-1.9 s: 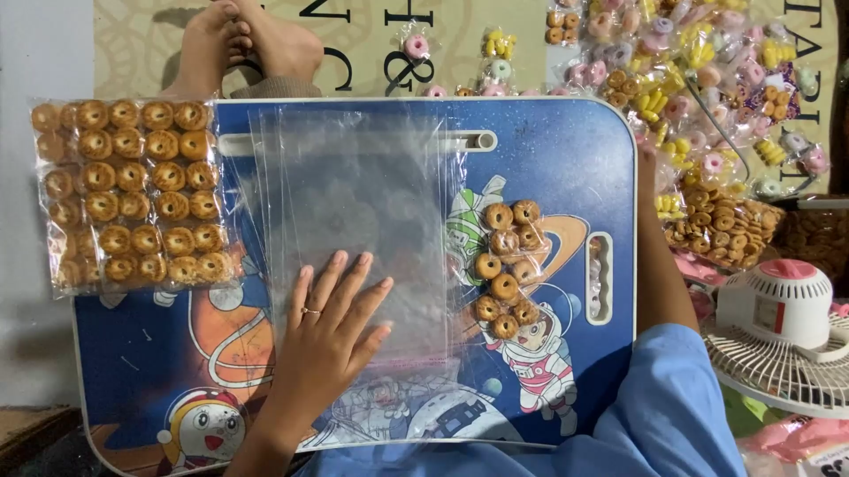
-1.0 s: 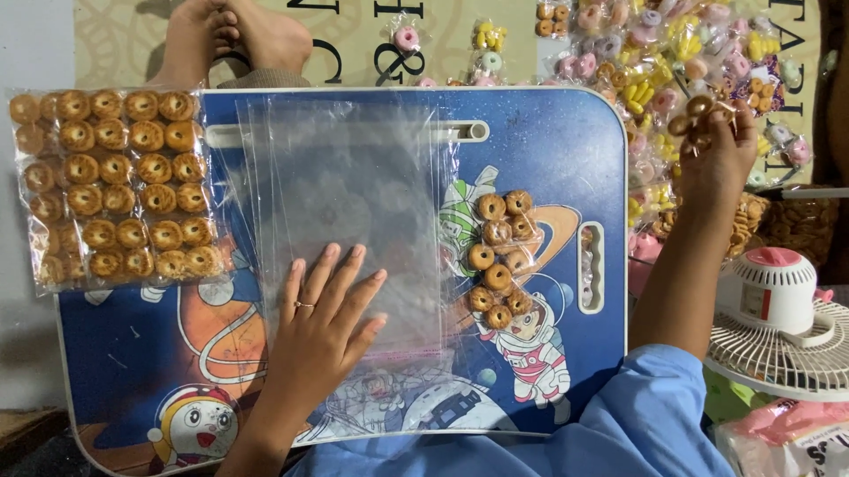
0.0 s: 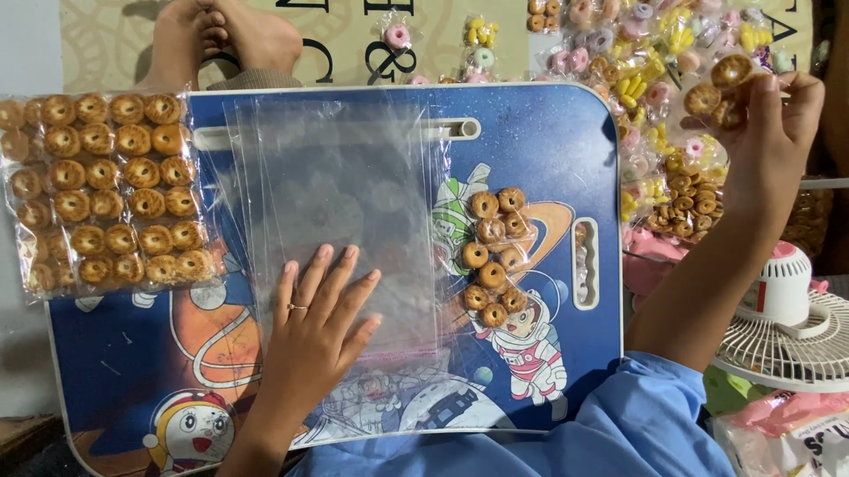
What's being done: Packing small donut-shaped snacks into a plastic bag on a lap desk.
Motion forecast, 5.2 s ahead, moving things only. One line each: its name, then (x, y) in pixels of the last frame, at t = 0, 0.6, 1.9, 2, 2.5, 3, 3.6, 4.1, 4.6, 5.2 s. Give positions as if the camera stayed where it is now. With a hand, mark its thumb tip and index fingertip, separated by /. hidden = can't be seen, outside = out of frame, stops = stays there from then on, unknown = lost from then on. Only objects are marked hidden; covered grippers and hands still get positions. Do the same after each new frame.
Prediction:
small packet of brown ring cookies: (724, 93) (699, 120) (530, 276) stops
small packet of brown ring cookies: hidden hidden hidden hidden (654, 147) (515, 235) stops
bunch of wrapped bright and pale pink donuts: hidden hidden hidden hidden hidden hidden hidden (698, 118) (739, 105) (697, 114)
right hand: (768, 79)/(774, 83) (716, 108)/(724, 114) (605, 148)/(608, 148) (629, 141)/(623, 140) (762, 146)/(732, 122) (619, 133)/(624, 115) (609, 116)/(615, 125) (700, 121)/(733, 103) (740, 110)/(796, 86) (697, 122)/(749, 65)

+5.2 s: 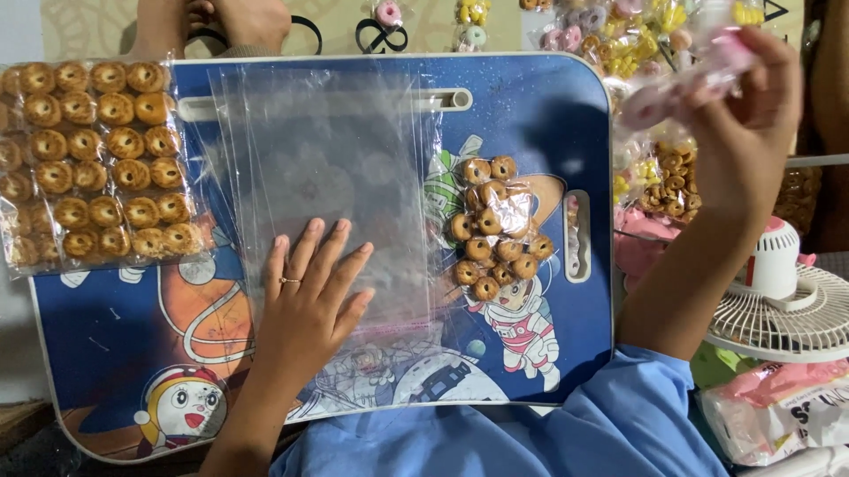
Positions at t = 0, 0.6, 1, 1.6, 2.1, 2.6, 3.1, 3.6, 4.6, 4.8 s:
bunch of wrapped bright and pale pink donuts: (687, 80) (496, 197) stops
bunch of wrapped pale pink donuts: hidden hidden hidden (639, 170) (686, 145) (463, 280) (445, 286) stops
bunch of wrapped pale green donuts: hidden hidden hidden hidden hidden hidden hidden (653, 154) (700, 75) (536, 186)
right hand: (686, 93)/(740, 32) (605, 194)/(598, 171) (595, 176)/(597, 165) (648, 150)/(651, 144) (703, 124)/(688, 132) (689, 194)/(670, 134) (612, 157)/(634, 136) (640, 162)/(684, 132) (729, 75)/(744, 35) (748, 64)/(710, 44)

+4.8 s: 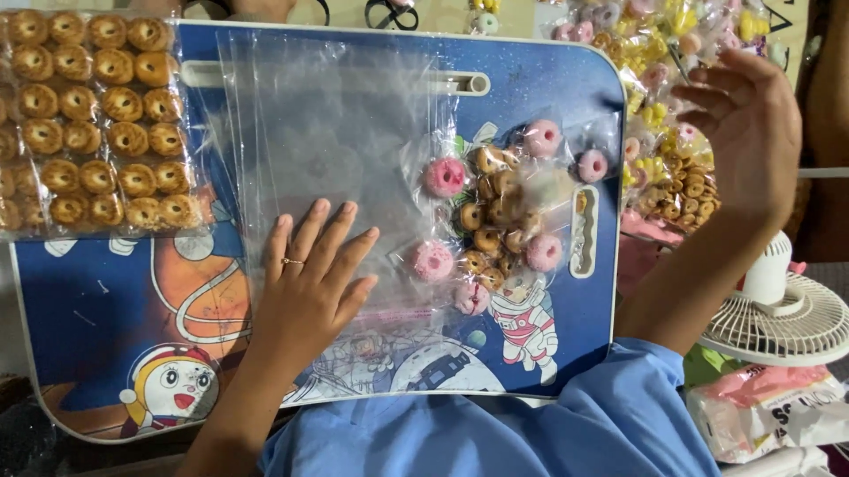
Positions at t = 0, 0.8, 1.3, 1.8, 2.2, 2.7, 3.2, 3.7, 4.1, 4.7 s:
bunch of wrapped pale green donuts: (544, 183) (525, 225) stops
bunch of wrapped lavender and peach donuts: hidden hidden (691, 94) (587, 133) (478, 109) stops
bunch of wrapped lavender and pink donuts: hidden hidden hidden hidden hidden hidden (643, 135) (702, 114) (588, 168) (448, 186)
right hand: (762, 76)/(726, 53) (622, 128)/(628, 112) (706, 104)/(714, 99) (619, 148)/(632, 123) (662, 117)/(656, 63) (619, 128)/(612, 111) (632, 134)/(649, 120) (743, 123)/(707, 107) (672, 172)/(623, 107) (629, 138)/(642, 107)

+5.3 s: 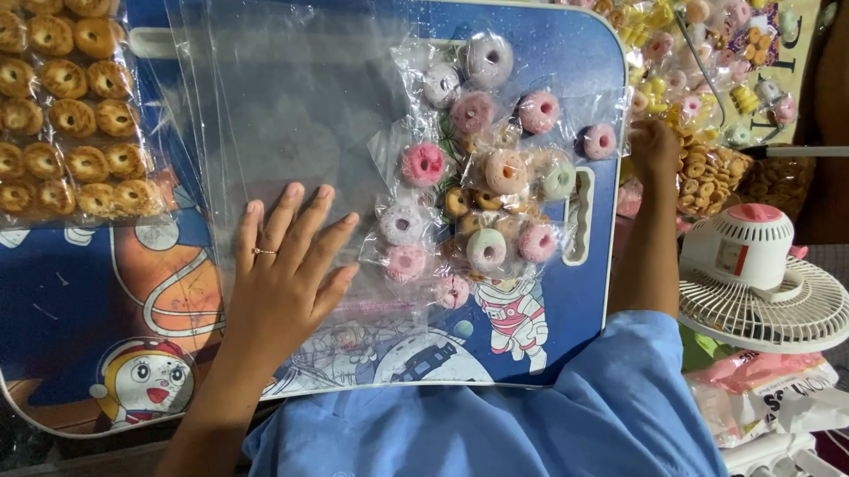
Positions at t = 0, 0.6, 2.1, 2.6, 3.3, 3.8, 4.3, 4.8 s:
bunch of wrapped peach and pink donuts: hidden hidden (689, 101) (719, 113) (663, 160) (700, 148) (691, 172) (563, 161)
left hand: (355, 265)/(349, 213) (355, 266)/(350, 213) (357, 269)/(350, 215) (357, 266)/(351, 214) (357, 269)/(351, 217) (359, 268)/(353, 217) (329, 291)/(334, 269) (292, 319)/(301, 293)
right hand: (634, 136)/(636, 126) (617, 124)/(621, 124) (684, 92)/(689, 93) (706, 107)/(731, 107) (651, 152)/(679, 151) (720, 136)/(744, 138) (704, 160)/(775, 102) (531, 153)/(612, 83)

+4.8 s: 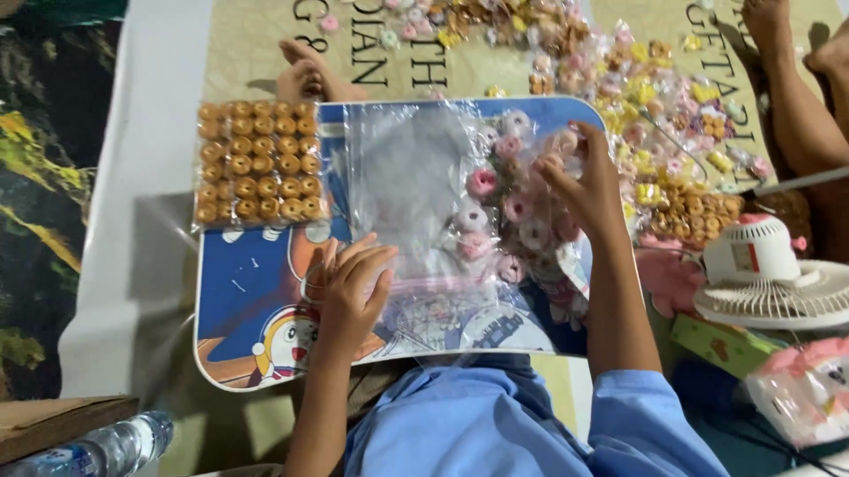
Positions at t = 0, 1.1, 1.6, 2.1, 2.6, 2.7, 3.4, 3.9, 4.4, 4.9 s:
bunch of wrapped peach and pink donuts: (550, 159) (549, 220) (584, 205) stops
left hand: (391, 270)/(398, 250) (374, 264)/(382, 249) (382, 256)/(392, 243) (387, 249)/(396, 232) (386, 248)/(398, 232) (386, 248)/(396, 233) (394, 247)/(399, 220) (397, 249)/(400, 222) stops
right hand: (533, 162)/(572, 123) (565, 176)/(587, 142) (516, 184)/(522, 156) (444, 235)/(433, 215) (450, 233)/(437, 215) (451, 233)/(437, 215) (465, 239)/(459, 211) (444, 210)/(450, 174) (446, 183)/(477, 131) (460, 181)/(492, 133)

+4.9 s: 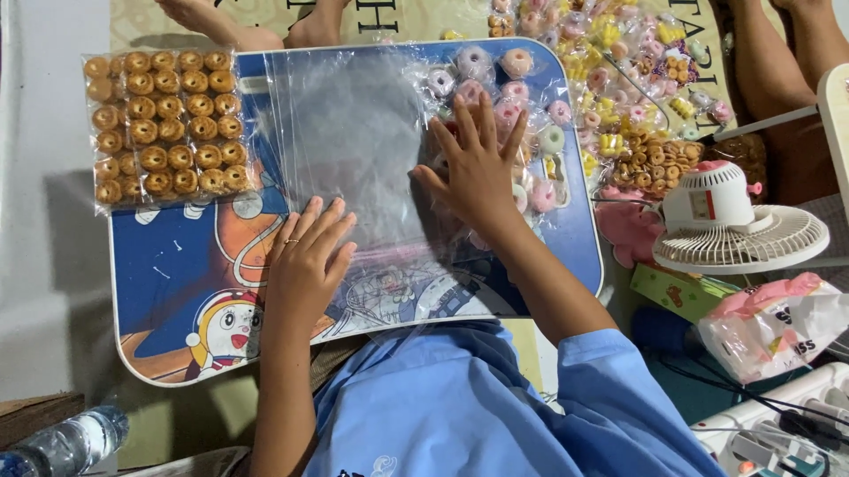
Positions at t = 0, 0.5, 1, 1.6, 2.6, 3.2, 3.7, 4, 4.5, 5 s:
wrapped pink donut snack: (558, 113) (558, 113) (558, 113) (558, 113) (561, 115) (563, 117) (565, 79) (432, 124) (360, 149) (369, 149)
left hand: (351, 247)/(350, 216) (351, 247)/(350, 217) (350, 262)/(348, 229) (348, 261)/(347, 229) (348, 258)/(346, 227) (349, 259)/(347, 228) (326, 253)/(331, 229) (358, 193)/(361, 143) (354, 140)/(342, 120) (362, 142)/(348, 124)
right hand: (412, 169)/(436, 118) (418, 167)/(441, 119) (430, 151)/(447, 115) (622, 79)/(629, 67) (542, 111)/(560, 113) (541, 111)/(553, 122) (620, 71)/(613, 79) (493, 93)/(489, 102) (391, 159)/(394, 143) (397, 152)/(400, 141)

